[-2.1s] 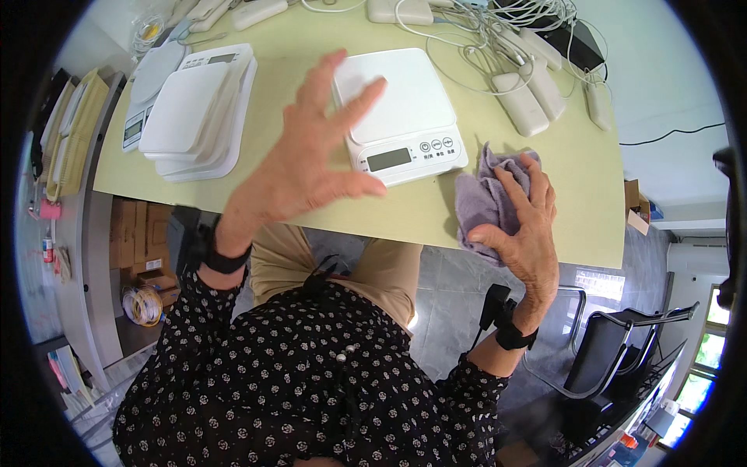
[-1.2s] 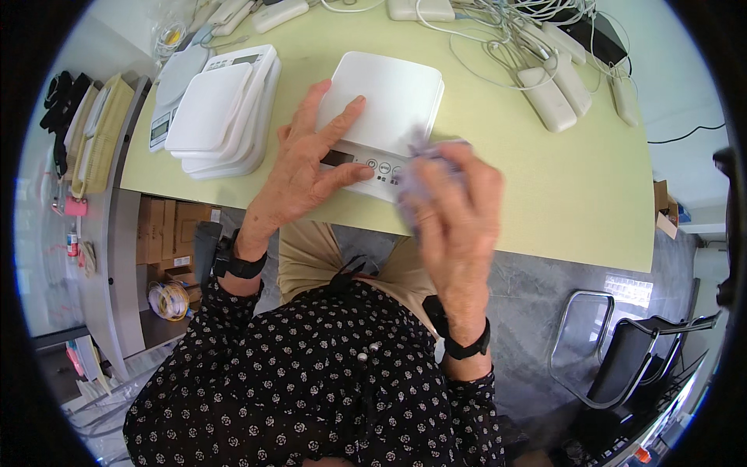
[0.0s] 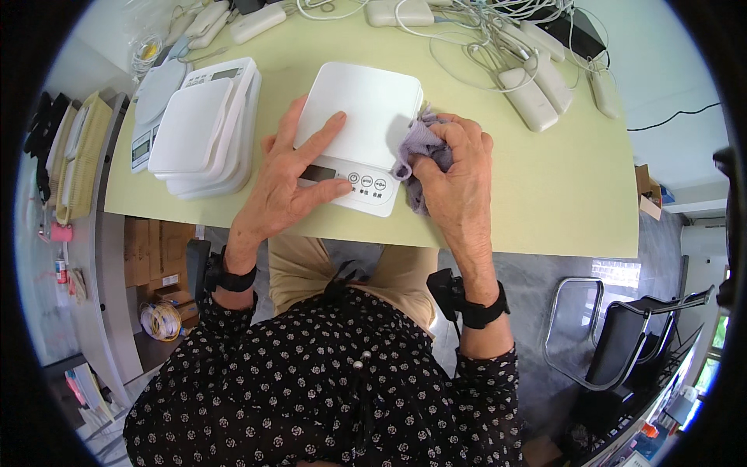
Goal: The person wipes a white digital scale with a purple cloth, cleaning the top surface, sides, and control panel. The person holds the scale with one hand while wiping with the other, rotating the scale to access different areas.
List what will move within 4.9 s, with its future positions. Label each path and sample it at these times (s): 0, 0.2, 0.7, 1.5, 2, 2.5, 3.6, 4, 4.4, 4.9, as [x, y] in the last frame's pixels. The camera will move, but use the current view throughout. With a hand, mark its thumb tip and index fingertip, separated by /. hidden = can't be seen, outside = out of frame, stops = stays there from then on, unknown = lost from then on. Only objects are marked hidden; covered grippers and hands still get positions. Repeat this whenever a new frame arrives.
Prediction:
white digital scale: [356, 137] [358, 139] [356, 140] [355, 139] [354, 140] [355, 135] [367, 145] [370, 135] stops
purple cloth: [423, 154] [431, 138] [431, 132] [431, 129] [435, 123] [429, 94] [351, 93] [343, 150] [376, 91] [331, 158]
left hand: [348, 191]/[339, 122] [346, 194]/[343, 124] [342, 193]/[342, 122] [342, 190]/[342, 122] [344, 194]/[342, 124] [347, 186]/[339, 119] [364, 189]/[298, 94] [366, 187]/[294, 90] [364, 192]/[299, 94] [364, 190]/[292, 92]
right hand: [423, 159]/[430, 131] [431, 136]/[439, 110] [426, 140]/[438, 95] [423, 148]/[439, 95] [420, 131]/[438, 83] [427, 115]/[432, 96] [343, 124]/[356, 70] [366, 184]/[342, 155] [385, 116]/[369, 75] [357, 182]/[321, 157]

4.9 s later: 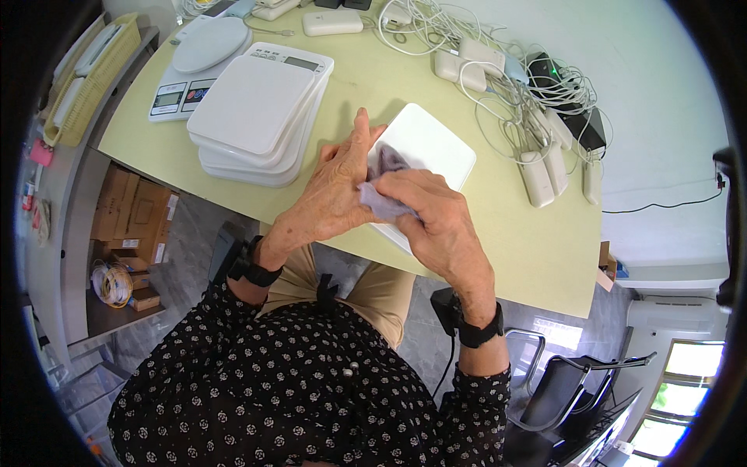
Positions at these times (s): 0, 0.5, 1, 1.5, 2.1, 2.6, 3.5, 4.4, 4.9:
purple cloth: [388, 187] [392, 179] [431, 146] [465, 156] [453, 129] [399, 143] [431, 188] [477, 154] [461, 177]
left hand: [394, 220]/[358, 109] [395, 221]/[360, 112] [397, 223]/[366, 114] [394, 219]/[369, 115] [394, 221]/[368, 116] [395, 222]/[359, 117] [393, 219]/[380, 131] stops
right hand: [401, 214]/[383, 184] [400, 194]/[384, 163] [432, 156]/[434, 125] [511, 148]/[507, 125] [446, 148]/[446, 129] [397, 184]/[384, 170] [455, 211]/[441, 197] [475, 162]/[470, 159] [468, 189]/[460, 185]

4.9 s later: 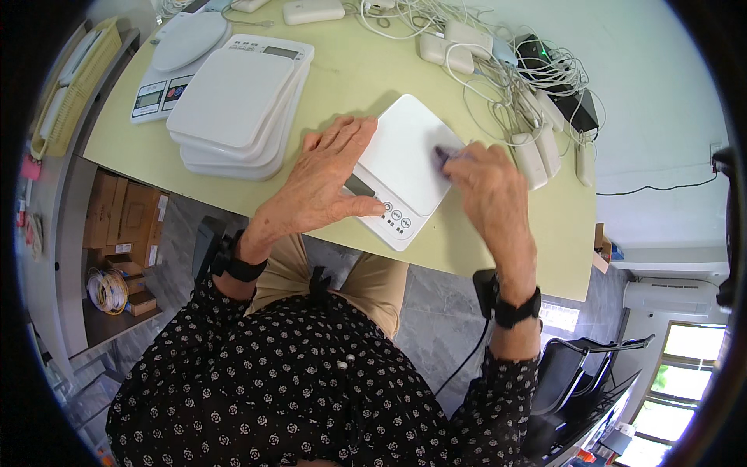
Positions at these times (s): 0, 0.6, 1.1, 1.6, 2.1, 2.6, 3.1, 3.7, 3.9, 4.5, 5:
purple cloth: [451, 161] [414, 106] [394, 168] [378, 136] [423, 104] [440, 171] [432, 128] [453, 155] [458, 149] [446, 164] [449, 152]
left hand: [375, 213]/[367, 123] [382, 216]/[359, 109] [382, 219]/[347, 100] [380, 218]/[349, 103] [382, 215]/[370, 124] [381, 212]/[372, 127] [387, 208]/[374, 123] [388, 205]/[377, 122] [388, 204]/[376, 121] [386, 204]/[372, 118] [379, 207]/[370, 122]
right hand: [459, 174]/[450, 169] [419, 122]/[410, 117] [407, 196]/[396, 190] [383, 158]/[378, 152] [431, 119]/[420, 112] [443, 198]/[433, 182] [435, 143]/[427, 133] [453, 173]/[449, 163] [454, 170]/[451, 158] [444, 188]/[440, 176] [451, 178]/[444, 168]

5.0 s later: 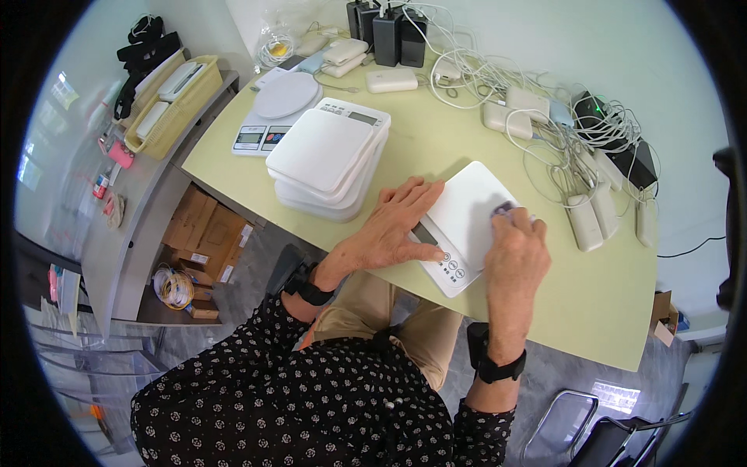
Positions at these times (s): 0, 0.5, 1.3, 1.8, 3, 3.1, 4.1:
purple cloth: [504, 214] [508, 200] [466, 223] [492, 192] [434, 220] [432, 218] [523, 227]
left hand: [440, 261]/[438, 185] [440, 269]/[440, 193] [451, 270]/[441, 188] [445, 267]/[434, 177] [445, 267]/[425, 168] [445, 267]/[425, 169] [445, 257]/[430, 175]
right hand: [505, 238]/[499, 228] [512, 222]/[504, 220] [469, 244]/[460, 235] [490, 204]/[488, 191] [447, 233]/[443, 229] [445, 226]/[442, 222] [515, 246]/[514, 231]

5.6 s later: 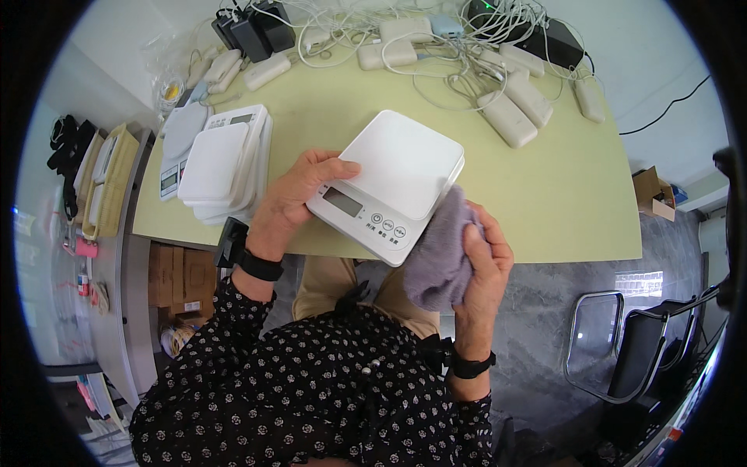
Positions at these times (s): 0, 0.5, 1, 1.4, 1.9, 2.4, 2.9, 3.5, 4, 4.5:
white digital scale: [389, 184] [389, 197] [382, 218] [369, 191] [361, 189] [371, 192] [377, 187] [373, 188] [372, 195] [372, 195]
purple cloth: [444, 252] [464, 254] [475, 249] [468, 203] [456, 210] [440, 210] [452, 213] [472, 218] [488, 199] [495, 205]
left hand: [355, 163]/[360, 169] [313, 170]/[349, 180] [314, 194]/[354, 186] [323, 183]/[346, 160] [326, 173]/[342, 156] [344, 174]/[351, 147] [349, 175]/[344, 156] [342, 177]/[332, 150] [447, 170]/[457, 166] [446, 157]/[461, 143]
right hand: [470, 228]/[466, 203] [498, 232]/[486, 206] [504, 230]/[512, 202] [473, 180]/[472, 165] [462, 186]/[468, 159] [447, 198]/[460, 167] [446, 195]/[464, 187] [477, 198]/[482, 188] [512, 169]/[512, 150] [486, 179]/[486, 149]

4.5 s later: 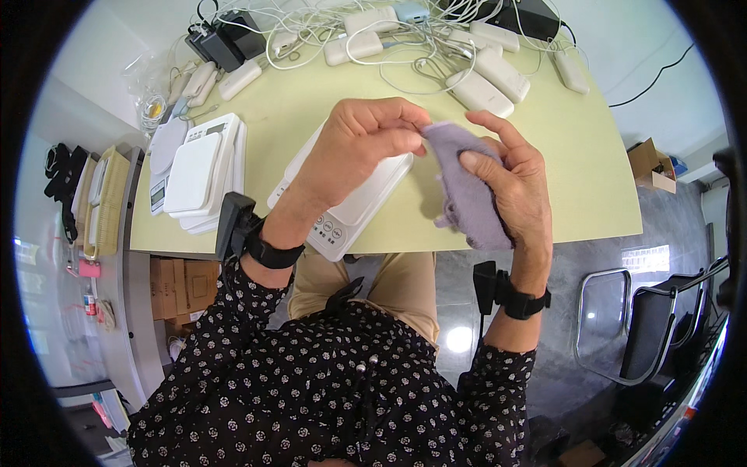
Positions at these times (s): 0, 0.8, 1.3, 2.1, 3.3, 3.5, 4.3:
purple cloth: [469, 187] [448, 224] [444, 218] [450, 204] [441, 222] [448, 204] [451, 199]
left hand: [409, 142]/[425, 126] [384, 153]/[383, 134] [390, 156]/[385, 135] [390, 157]/[386, 136] [390, 154]/[385, 136] stops
right hand: [456, 161]/[455, 130] [419, 188]/[428, 182] [419, 172]/[428, 172] [427, 159]/[435, 154] [409, 184]/[408, 179] [420, 167]/[421, 164] [419, 160]/[420, 155]

